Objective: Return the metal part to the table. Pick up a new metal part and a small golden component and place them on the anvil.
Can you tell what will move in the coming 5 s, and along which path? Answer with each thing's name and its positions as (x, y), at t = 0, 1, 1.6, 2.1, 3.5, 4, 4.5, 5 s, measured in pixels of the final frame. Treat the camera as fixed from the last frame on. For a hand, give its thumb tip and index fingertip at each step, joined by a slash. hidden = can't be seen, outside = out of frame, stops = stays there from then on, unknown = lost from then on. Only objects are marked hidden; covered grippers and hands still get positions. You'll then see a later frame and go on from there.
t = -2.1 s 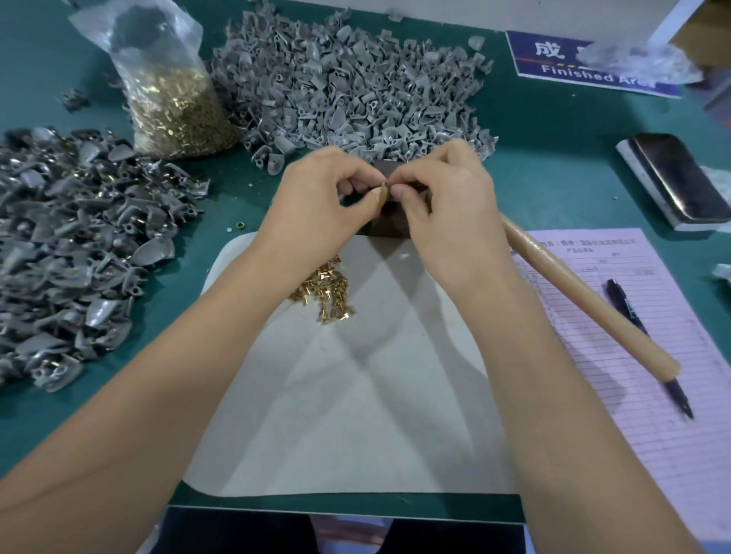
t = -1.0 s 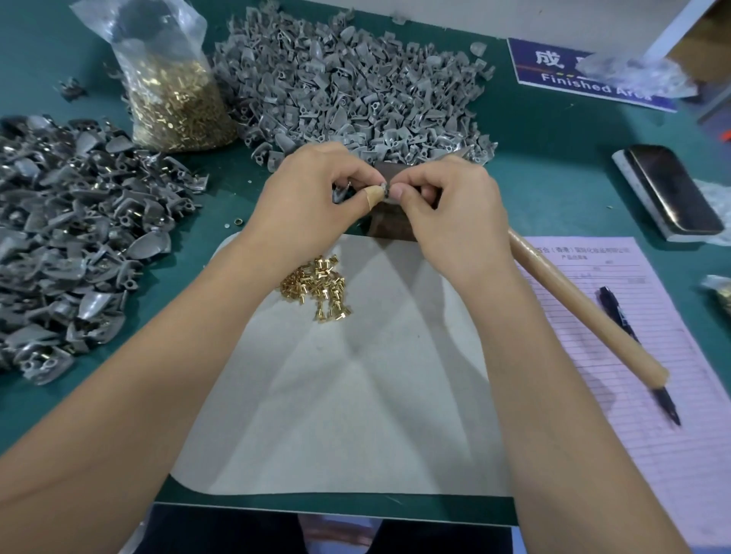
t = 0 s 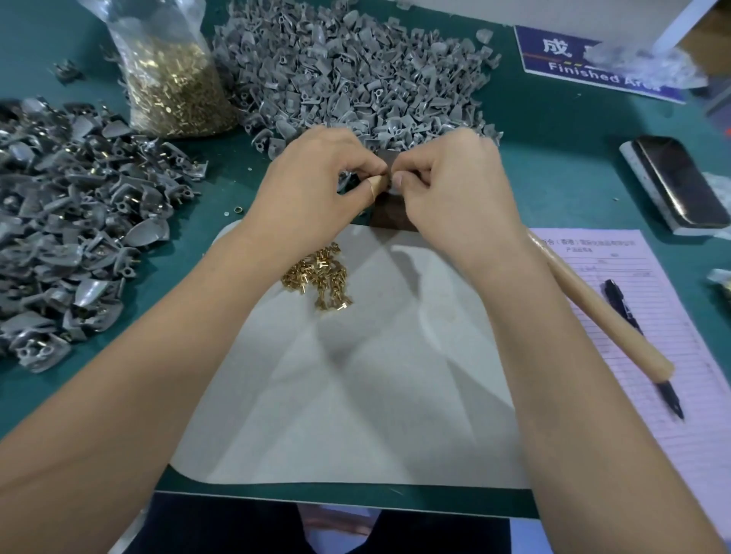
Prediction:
wooden-handled hammer: (554, 266) (554, 266) (574, 235) (568, 244) (536, 282) (536, 267) stops
small gray metal part: (388, 185) (389, 184) (399, 184) (405, 184) (372, 167) (216, 236) (50, 251) hidden
left hand: (382, 176)/(386, 173) (389, 179)/(387, 176) (394, 175)/(391, 176) (395, 174)/(395, 176) (358, 164)/(357, 169) (200, 241)/(202, 243) (38, 267)/(28, 261) (208, 258)/(212, 246)
right hand: (405, 173)/(393, 188) (400, 175)/(391, 179) (483, 138)/(506, 124) (482, 133)/(473, 127) (480, 162)/(473, 185) (328, 176)/(324, 187) (66, 241)/(57, 240) (275, 216)/(264, 223)

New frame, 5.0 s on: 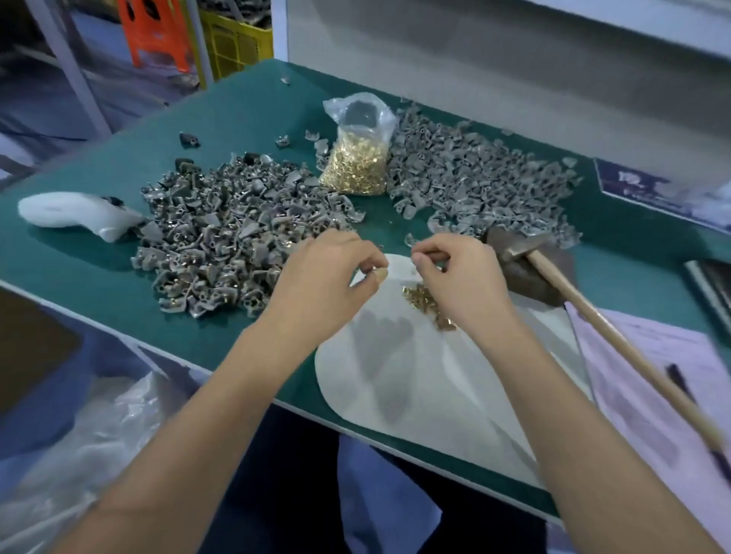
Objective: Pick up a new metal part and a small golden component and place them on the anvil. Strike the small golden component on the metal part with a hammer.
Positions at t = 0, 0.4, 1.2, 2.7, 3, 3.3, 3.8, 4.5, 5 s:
wooden-handled hammer: (611, 340) (611, 340) (611, 340) (619, 343) (607, 356) (602, 352) (616, 349) stops
small gray metal part: hidden (435, 248) (435, 248) (476, 255) (492, 265) (506, 241) (514, 261) (510, 257) (509, 257)
small golden rivet: hidden hidden hidden hidden hidden hidden (534, 242) (508, 251) (509, 250)
left hand: (378, 269)/(381, 263) (428, 286)/(433, 286) (440, 247)/(443, 226) (471, 255)/(478, 245) (487, 266)/(500, 255) (507, 245)/(509, 235) (504, 254)/(506, 249) stops
right hand: (418, 254)/(410, 256) (470, 310)/(470, 312) (458, 319)/(457, 323) (535, 261)/(536, 266) (544, 248)/(545, 250) (555, 240)/(559, 240) (543, 248)/(537, 238) (517, 250)/(509, 250) (511, 248)/(510, 249)

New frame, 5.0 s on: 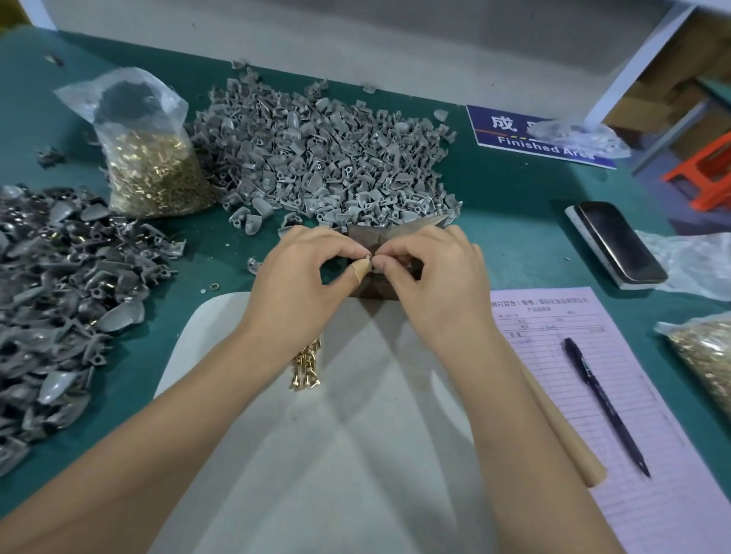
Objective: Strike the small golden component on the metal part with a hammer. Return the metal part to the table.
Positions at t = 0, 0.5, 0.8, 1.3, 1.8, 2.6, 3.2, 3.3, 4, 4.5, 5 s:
wooden-handled hammer: (507, 352) (507, 352) (507, 352) (507, 352) (507, 352) (543, 316) (528, 322) (522, 321) (522, 341) (513, 346) (499, 339)
small gray metal part: (375, 266) (375, 263) (376, 265) (375, 266) (375, 265) (381, 262) (380, 262) (381, 262) (379, 261) (334, 276) (72, 331)
left hand: (365, 262)/(367, 255) (366, 261)/(368, 256) (368, 260)/(371, 255) (367, 261)/(368, 256) (366, 260)/(369, 255) (371, 255)/(370, 254) (369, 255)/(369, 254) (369, 257)/(368, 252) (369, 254)/(367, 256) (317, 269)/(323, 274) (48, 343)/(50, 333)
right hand: (374, 255)/(374, 256) (382, 255)/(375, 262) (384, 252)/(376, 260) (385, 252)/(376, 262) (384, 252)/(375, 250) (440, 236)/(443, 221) (439, 240)/(435, 220) (431, 242)/(424, 224) (445, 254)/(448, 229) (396, 255)/(396, 237) (87, 334)/(67, 319)

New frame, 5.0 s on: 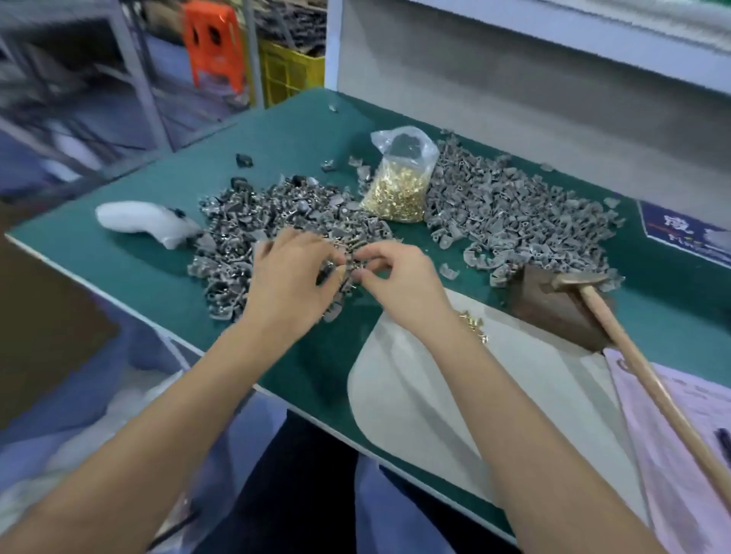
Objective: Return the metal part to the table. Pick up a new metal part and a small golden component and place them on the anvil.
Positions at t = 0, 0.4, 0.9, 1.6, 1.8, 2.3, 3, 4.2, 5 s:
wooden-handled hammer: (651, 383) (651, 383) (651, 383) (651, 383) (651, 383) (651, 383) (674, 400) (661, 389) (661, 389)
small gray metal part: hidden hidden hidden (463, 272) (467, 272) (495, 283) (553, 297) stops
small golden rivet: hidden hidden hidden hidden (481, 323) (530, 294) (575, 286) (545, 290) (547, 290)
left hand: (340, 268)/(340, 263) (332, 255)/(331, 242) (445, 281)/(456, 267) (459, 269)/(458, 266) (461, 269)/(465, 266) (489, 283)/(490, 276) (549, 292)/(546, 286) (542, 289)/(543, 287) (541, 289)/(544, 285)
right hand: (355, 271)/(351, 259) (353, 256)/(353, 254) (487, 304)/(499, 319) (483, 319)/(477, 314) (484, 319)/(483, 320) (537, 303)/(532, 295) (587, 285)/(577, 281) (555, 291)/(549, 290) (556, 292)/(548, 289)

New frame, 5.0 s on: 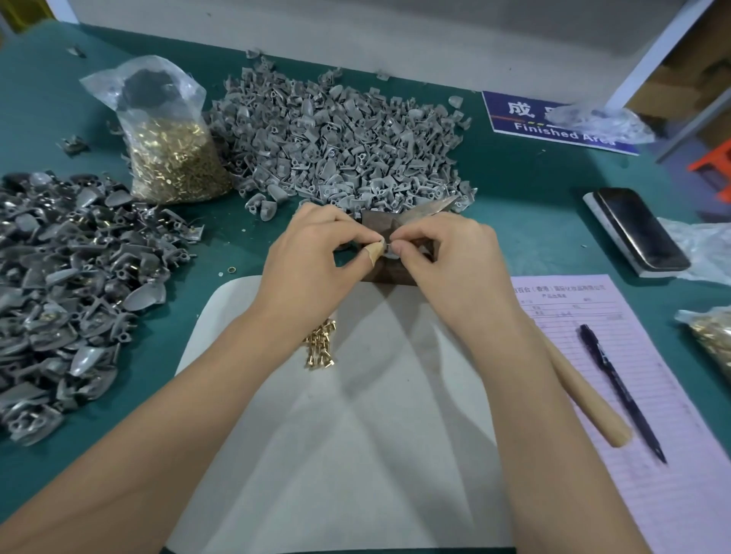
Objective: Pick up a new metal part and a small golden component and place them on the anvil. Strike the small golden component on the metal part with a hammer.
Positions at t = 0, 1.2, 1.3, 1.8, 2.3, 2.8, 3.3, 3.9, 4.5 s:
small gray metal part: (389, 250) (379, 247) stops

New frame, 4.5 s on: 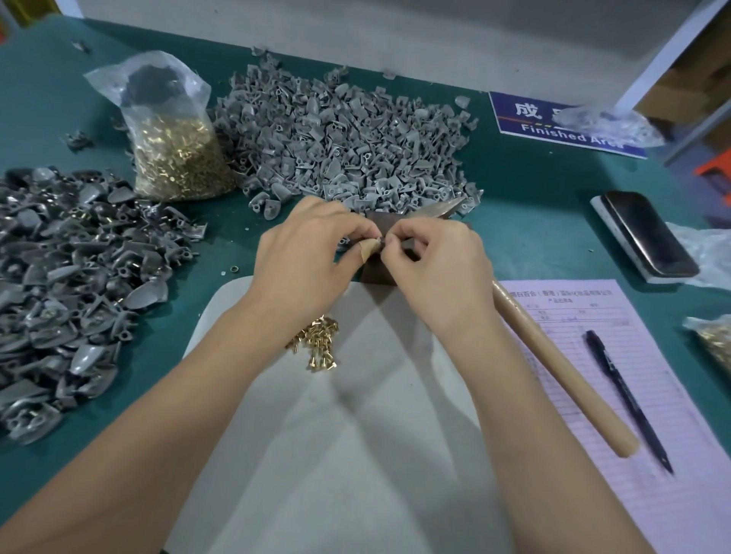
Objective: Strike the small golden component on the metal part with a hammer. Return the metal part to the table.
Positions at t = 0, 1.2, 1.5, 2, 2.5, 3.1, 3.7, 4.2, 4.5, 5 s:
wooden-handled hammer: (525, 328) (558, 290) (549, 301) (550, 300) (552, 319) (534, 325) (523, 318) stops
small gray metal part: (380, 244) (388, 247) (388, 246) (387, 248) (387, 247) (381, 247) (143, 295) (76, 293) hidden hidden
left hand: (376, 239)/(376, 237) (376, 238)/(377, 238) (376, 239)/(377, 239) (378, 238)/(374, 240) (374, 239)/(373, 239) (370, 239)/(369, 241) (116, 307)/(115, 297) (47, 310)/(34, 277) (225, 314)/(227, 271) (287, 295)/(293, 262)
right hand: (393, 237)/(389, 253) (461, 222)/(466, 198) (463, 229)/(455, 204) (475, 222)/(470, 189) (459, 239)/(460, 221) (449, 242)/(451, 251) (154, 290)/(146, 278) (93, 291)/(87, 278) (309, 268)/(302, 268) (344, 329)/(330, 308)

